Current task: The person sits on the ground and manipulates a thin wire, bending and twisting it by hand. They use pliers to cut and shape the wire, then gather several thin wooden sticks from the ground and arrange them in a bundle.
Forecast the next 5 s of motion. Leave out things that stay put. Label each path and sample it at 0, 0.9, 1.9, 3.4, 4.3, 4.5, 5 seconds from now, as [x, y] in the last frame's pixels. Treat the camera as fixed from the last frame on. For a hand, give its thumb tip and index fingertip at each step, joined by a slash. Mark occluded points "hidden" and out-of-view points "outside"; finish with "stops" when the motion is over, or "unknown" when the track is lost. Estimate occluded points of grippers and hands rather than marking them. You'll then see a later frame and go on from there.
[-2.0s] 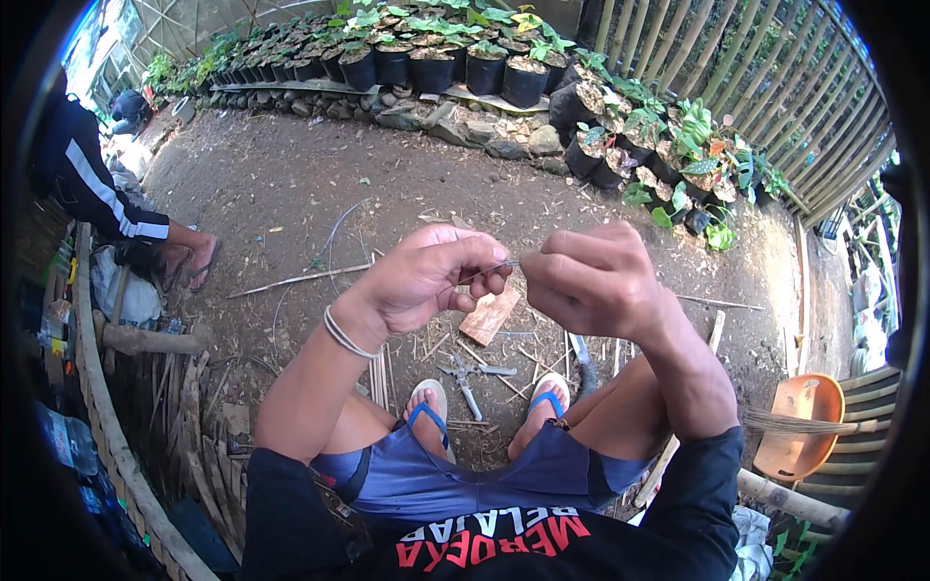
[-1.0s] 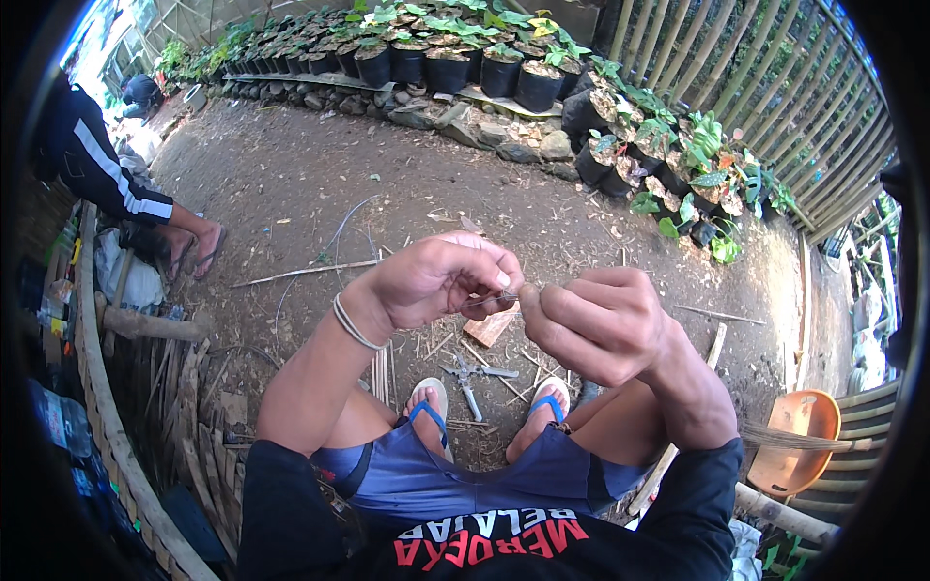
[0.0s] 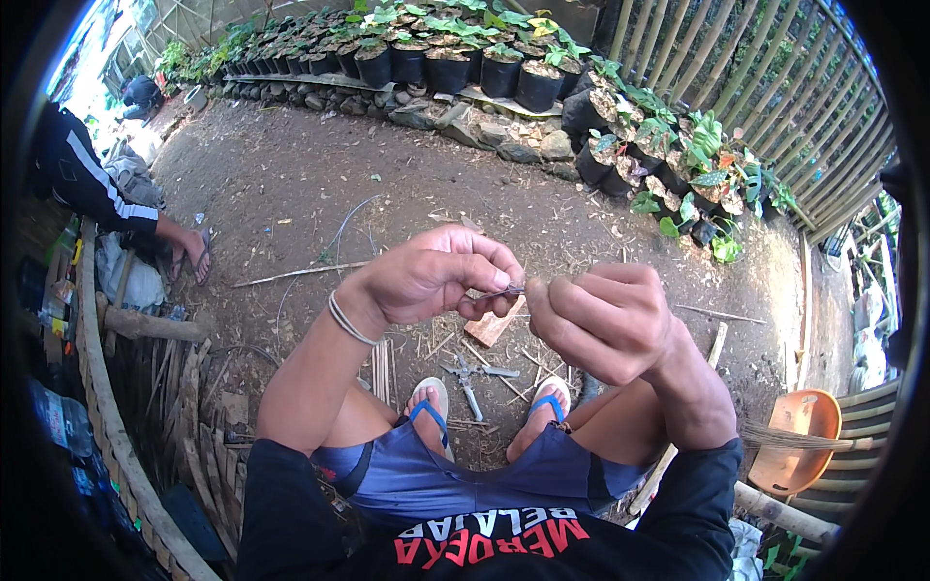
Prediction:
thin metal wire: [514, 292] [524, 272] [535, 247] [531, 252] stops
left hand: [502, 272]/[518, 287] [512, 274]/[522, 284] [527, 260]/[527, 239] [519, 252]/[525, 251] [523, 266]/[516, 262] [524, 272]/[515, 268] [517, 257]/[519, 257]
right hand: [543, 311]/[533, 294] [532, 322]/[541, 312] [549, 258]/[556, 259] [541, 266]/[553, 266] [547, 277]/[552, 270] stops

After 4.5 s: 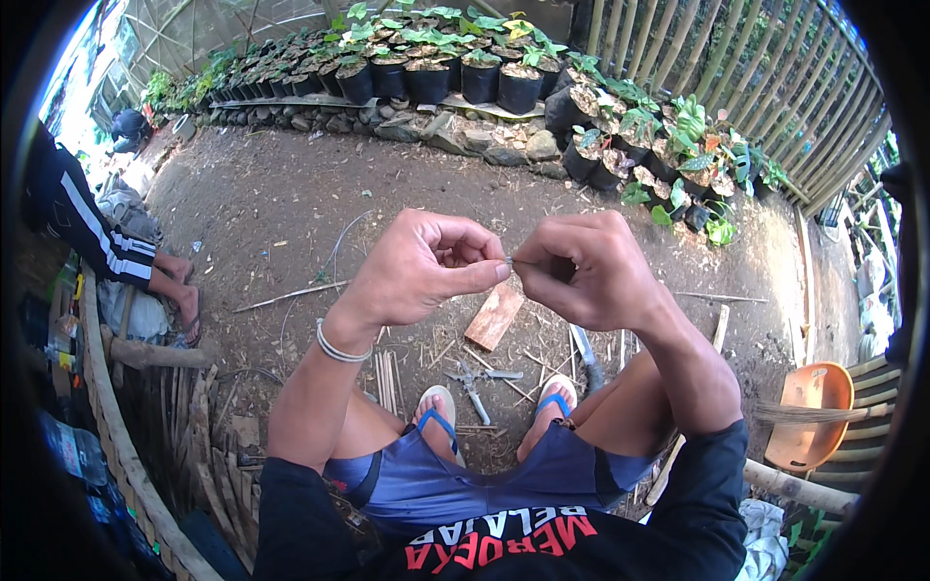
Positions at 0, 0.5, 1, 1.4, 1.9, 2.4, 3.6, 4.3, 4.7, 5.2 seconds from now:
left hand: [507, 270]/[498, 267] [497, 255]/[501, 256] [503, 264]/[498, 260] [507, 280]/[498, 261] [510, 256]/[507, 238] [498, 256]/[494, 246] [501, 254]/[504, 262] [502, 257]/[504, 263] [502, 255]/[504, 267] [505, 254]/[505, 259]
right hand: [528, 272]/[529, 266] [528, 269]/[528, 263] [526, 270]/[533, 263] [528, 272]/[534, 273] [529, 249]/[538, 260] [525, 253]/[528, 257] [520, 266]/[510, 248] [526, 267]/[516, 248] [539, 286]/[529, 266] [536, 270]/[528, 254]

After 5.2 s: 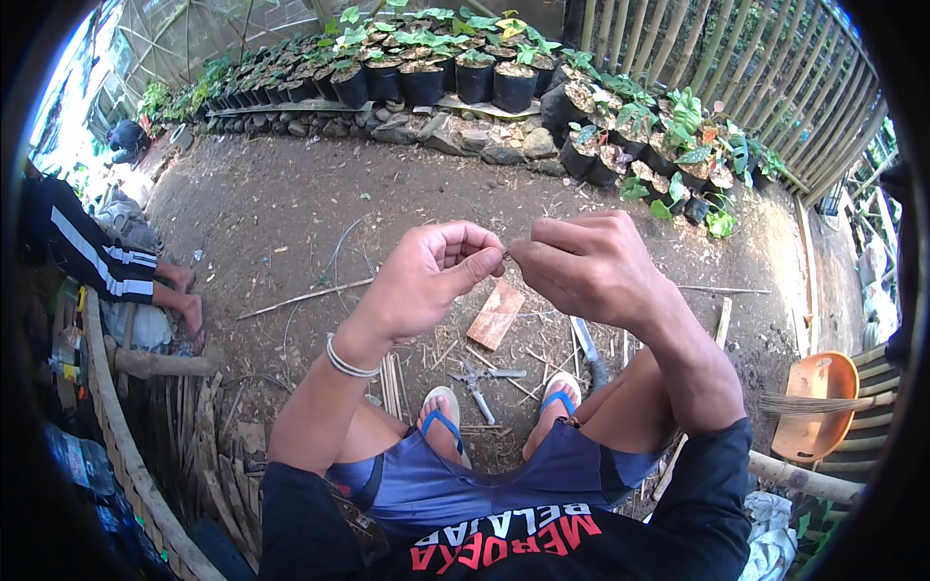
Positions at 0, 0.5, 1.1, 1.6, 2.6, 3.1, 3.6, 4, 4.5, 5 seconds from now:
thin metal wire: [507, 253] [505, 247] [495, 215] [391, 181] [360, 166] [422, 197] [450, 205] [448, 203] [416, 179] [454, 207]
pliers with grey handles: [472, 379] [472, 379] [472, 379] [472, 379] [504, 207] [478, 250] [499, 246] [497, 240] [538, 245] [503, 252]
left hand: [501, 253]/[502, 258] [501, 266]/[502, 270] [490, 223]/[494, 209] [342, 154]/[347, 149] [353, 162]/[356, 159] [407, 180]/[404, 179] [439, 188]/[435, 189] [432, 189]/[431, 192] [384, 170]/[385, 171] [438, 197]/[438, 198]
right hand: [533, 268]/[524, 252] [534, 254]/[522, 242] [503, 223]/[504, 223] [486, 371]/[507, 353] [524, 245]/[524, 246] [539, 328]/[520, 320] [542, 326]/[525, 325] [535, 317]/[525, 312] [584, 332]/[556, 328] [542, 328]/[534, 334]

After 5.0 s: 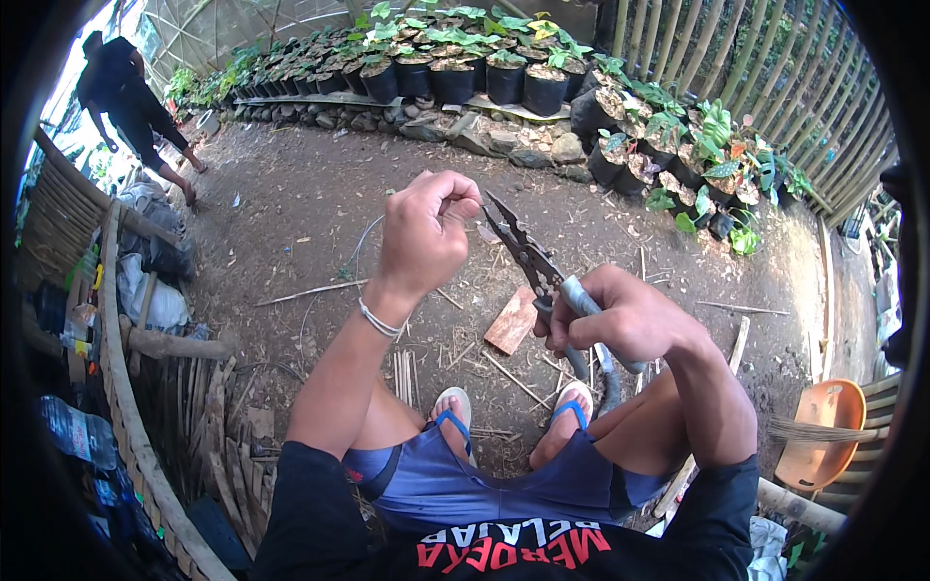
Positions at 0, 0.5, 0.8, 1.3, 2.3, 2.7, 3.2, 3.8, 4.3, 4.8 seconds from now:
thin metal wire: [484, 209] [482, 206] [488, 213] [500, 179] [512, 162] [528, 109] [550, 101] [547, 153] [524, 205] [504, 222]
pliers with grey handles: [533, 261] [533, 257] [548, 254] [554, 242] [524, 254] [561, 192] [586, 168] [575, 180] [557, 204] [525, 238]
left hand: [468, 198]/[468, 199] [465, 197]/[468, 201] [475, 199]/[477, 208] [480, 194]/[486, 203] [469, 193]/[475, 203] [524, 236]/[508, 204] [562, 267]/[564, 264] [548, 248]/[551, 243] [528, 237]/[489, 220] [517, 234]/[498, 201]
right hand: [565, 337]/[556, 342] [563, 324]/[562, 334] [579, 321]/[587, 328] [591, 308]/[587, 307] [559, 309]/[558, 311] [574, 277]/[580, 271] [580, 215]/[571, 263] [585, 223]/[564, 239] [563, 240]/[552, 271] [533, 273]/[531, 299]

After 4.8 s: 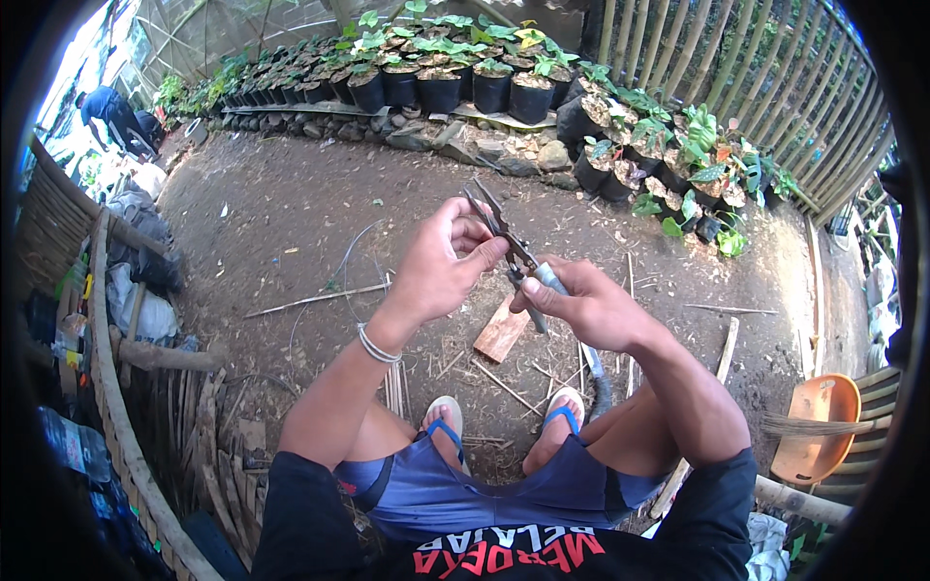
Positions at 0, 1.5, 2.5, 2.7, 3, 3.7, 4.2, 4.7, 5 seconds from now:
thin metal wire: [491, 232] [517, 240] [540, 256] [497, 208] [484, 199] [468, 238] [477, 244] [465, 237] [473, 236]
pliers with grey handles: [513, 248] [590, 188] [571, 200] [554, 218] [532, 268] [586, 273] [547, 290] [558, 336] [569, 294]
left hand: [504, 244]/[485, 211] [486, 233]/[506, 243] [526, 259]/[525, 259] [483, 207]/[490, 216] [442, 193]/[455, 208] [436, 218]/[439, 225] [450, 232]/[459, 240] [428, 210]/[436, 217] [451, 241]/[452, 244]
right hand: [521, 282]/[519, 308] [548, 253]/[586, 265] [547, 270]/[574, 274] [541, 289]/[580, 310] [540, 294]/[547, 349] [610, 307]/[617, 365] [559, 320]/[567, 366] [586, 355]/[598, 386] [590, 321]/[588, 366]

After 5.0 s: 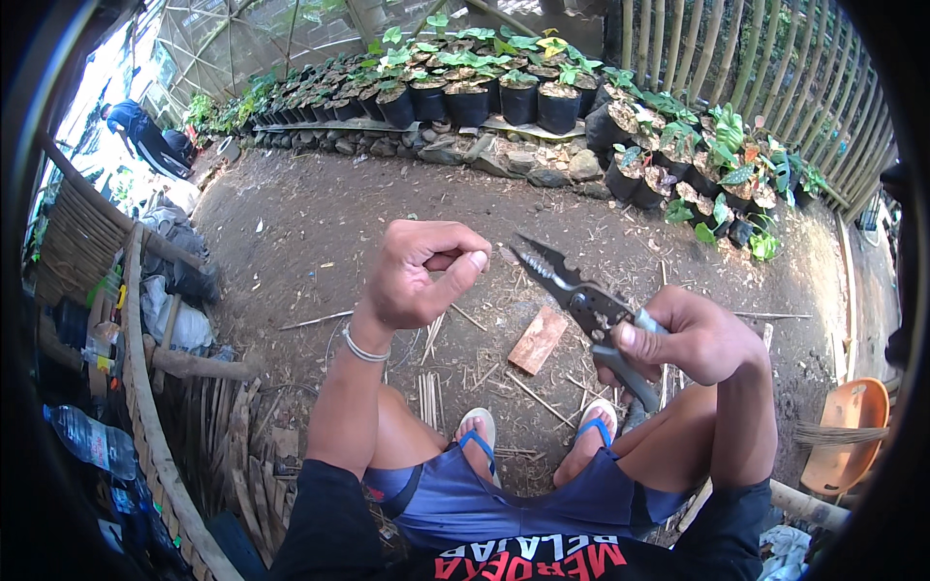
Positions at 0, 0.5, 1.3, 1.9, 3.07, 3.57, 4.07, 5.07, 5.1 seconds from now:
thin metal wire: [498, 251] [494, 250] [497, 251] [514, 258] [519, 229] [522, 232] [511, 221] [523, 203] [523, 199]
pliers with grey handles: [593, 306] [582, 313] [582, 313] [585, 285] [575, 282] [574, 283] [577, 290] [576, 273] [582, 272]
left hand: [476, 256]/[478, 259] [479, 260]/[481, 263] [482, 261]/[486, 266] [493, 235]/[500, 247] [475, 232]/[475, 257] [478, 231]/[478, 256] [485, 232]/[487, 256] [472, 218]/[483, 230] [469, 217]/[481, 229]
right hand: [611, 334]/[612, 378] [599, 339]/[611, 385] [604, 343]/[621, 390] [586, 327]/[634, 365] [589, 330]/[612, 333] [593, 329]/[615, 329] [592, 332]/[616, 334] [589, 320]/[619, 327] [591, 320]/[621, 325]

